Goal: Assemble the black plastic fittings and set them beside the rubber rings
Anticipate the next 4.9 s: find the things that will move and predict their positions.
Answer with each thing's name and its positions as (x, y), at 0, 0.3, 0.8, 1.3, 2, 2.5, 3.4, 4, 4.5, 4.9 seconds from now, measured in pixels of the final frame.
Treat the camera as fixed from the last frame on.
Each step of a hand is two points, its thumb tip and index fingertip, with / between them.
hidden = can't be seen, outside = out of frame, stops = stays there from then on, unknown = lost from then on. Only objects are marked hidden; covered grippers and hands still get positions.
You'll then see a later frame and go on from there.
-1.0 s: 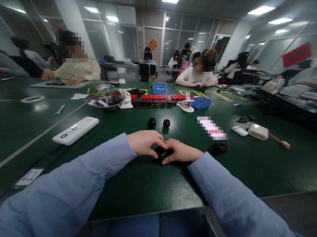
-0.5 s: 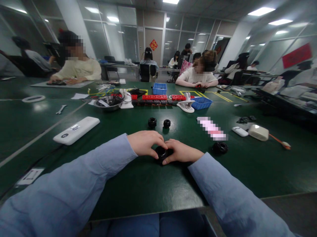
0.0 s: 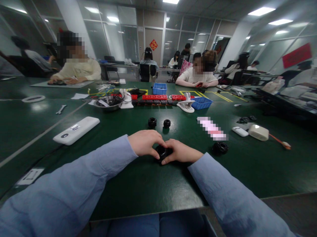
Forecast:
black plastic threaded fitting: (162, 153) (162, 151) (161, 147) (160, 146) (159, 151) (159, 151) (159, 152) (160, 151) (162, 149) (162, 147)
left hand: (158, 158)/(166, 148) (159, 156)/(163, 146) (164, 153)/(157, 143) (170, 149)/(153, 143) (158, 127)/(150, 139) (156, 128)/(154, 134) (156, 130)/(161, 121) (156, 153)/(166, 146) (160, 153)/(165, 144) (163, 153)/(162, 143)
right hand: (161, 165)/(158, 153) (160, 164)/(156, 151) (157, 160)/(158, 147) (156, 159)/(161, 150) (156, 162)/(161, 152) (156, 162)/(161, 152) (156, 162)/(161, 152) (157, 162)/(155, 146) stops

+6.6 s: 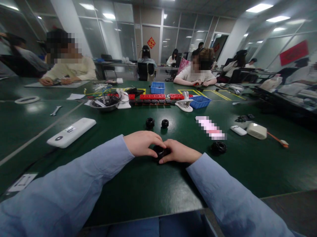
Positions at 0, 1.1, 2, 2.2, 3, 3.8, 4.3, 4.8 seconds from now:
left hand: (156, 156)/(166, 149) (156, 158)/(165, 149) (170, 152)/(153, 146) (172, 151)/(152, 145) (158, 135)/(140, 136) (151, 158)/(161, 148) (152, 161)/(165, 149) (153, 160)/(164, 150)
right hand: (159, 164)/(156, 152) (160, 164)/(157, 156) (158, 163)/(163, 155) (158, 163)/(162, 155) (157, 162)/(161, 154) (160, 166)/(158, 158) (160, 166)/(157, 157) (160, 166)/(156, 157)

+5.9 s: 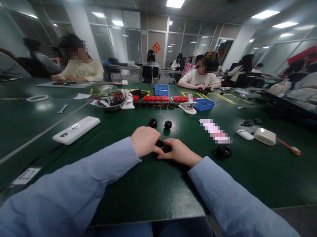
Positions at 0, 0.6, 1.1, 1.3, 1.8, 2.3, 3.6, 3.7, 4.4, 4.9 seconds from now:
black plastic threaded fitting: (161, 146) (159, 143) (160, 151) (161, 152) (161, 152) (162, 150) (161, 148) (160, 149) (163, 154) (163, 153)
left hand: (163, 153)/(156, 142) (170, 144)/(151, 140) (156, 155)/(165, 144) (155, 155)/(166, 147) (157, 156)/(164, 146) (162, 156)/(160, 145) (171, 141)/(152, 139) (169, 137)/(150, 137) (158, 155)/(167, 149) (158, 155)/(167, 149)
right hand: (157, 158)/(162, 152) (154, 155)/(161, 150) (160, 162)/(160, 155) (161, 163)/(159, 154) (161, 164)/(158, 155) (160, 162)/(160, 155) (154, 156)/(162, 149) (155, 157)/(160, 149) (163, 165)/(161, 156) (163, 165)/(159, 154)

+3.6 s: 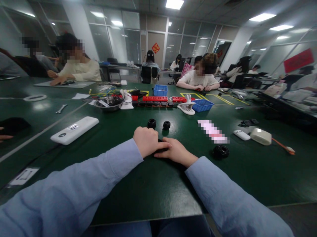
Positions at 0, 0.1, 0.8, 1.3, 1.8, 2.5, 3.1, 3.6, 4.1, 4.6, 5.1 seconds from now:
black plastic threaded fitting: (160, 149) (160, 149) (163, 154) (163, 153) (163, 153) (163, 150) (162, 147) (162, 153) stops
left hand: (171, 141)/(152, 139) (169, 138)/(150, 137) (158, 155)/(167, 149) (158, 155)/(167, 150) (159, 157)/(165, 148) (164, 155)/(159, 146) (172, 146)/(153, 143) (170, 141)/(150, 143) (158, 157)/(170, 149) (159, 159)/(169, 151) (161, 159)/(168, 149)
right hand: (154, 156)/(162, 149) (155, 157)/(160, 149) (162, 165)/(161, 156) (163, 165)/(158, 155) (162, 166)/(158, 154) (160, 163)/(163, 156) (158, 158)/(164, 153) (159, 160)/(160, 153) (163, 165)/(161, 157) stops

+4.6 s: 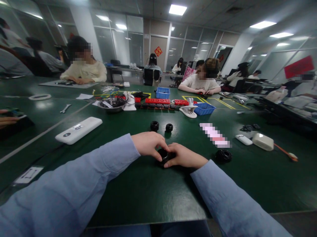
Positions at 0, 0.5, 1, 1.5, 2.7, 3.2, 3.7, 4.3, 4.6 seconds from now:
black plastic threaded fitting: (164, 156) (164, 155) (163, 152) stops
left hand: (160, 161)/(169, 153) (162, 161)/(169, 151) (164, 157)/(164, 147) (167, 154)/(157, 145) (162, 134)/(161, 127) (156, 137)/(148, 147) (161, 146)/(169, 139) (158, 152)/(170, 149) (158, 152)/(169, 149)
right hand: (164, 168)/(161, 158) (164, 168)/(160, 159) (161, 165)/(160, 156) (158, 161)/(164, 155) (160, 162)/(161, 156) (158, 157)/(158, 147) (162, 165)/(156, 145) (161, 164)/(157, 151) (161, 164)/(157, 151)

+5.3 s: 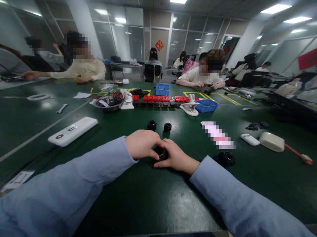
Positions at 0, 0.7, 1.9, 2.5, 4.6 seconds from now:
left hand: (158, 158)/(162, 149) (165, 157)/(154, 149) (157, 162)/(168, 153) (156, 161)/(168, 152) (169, 142)/(150, 142)
right hand: (154, 168)/(154, 148) (152, 164)/(160, 152) (159, 171)/(156, 152) (164, 169)/(158, 157) (157, 162)/(162, 152)

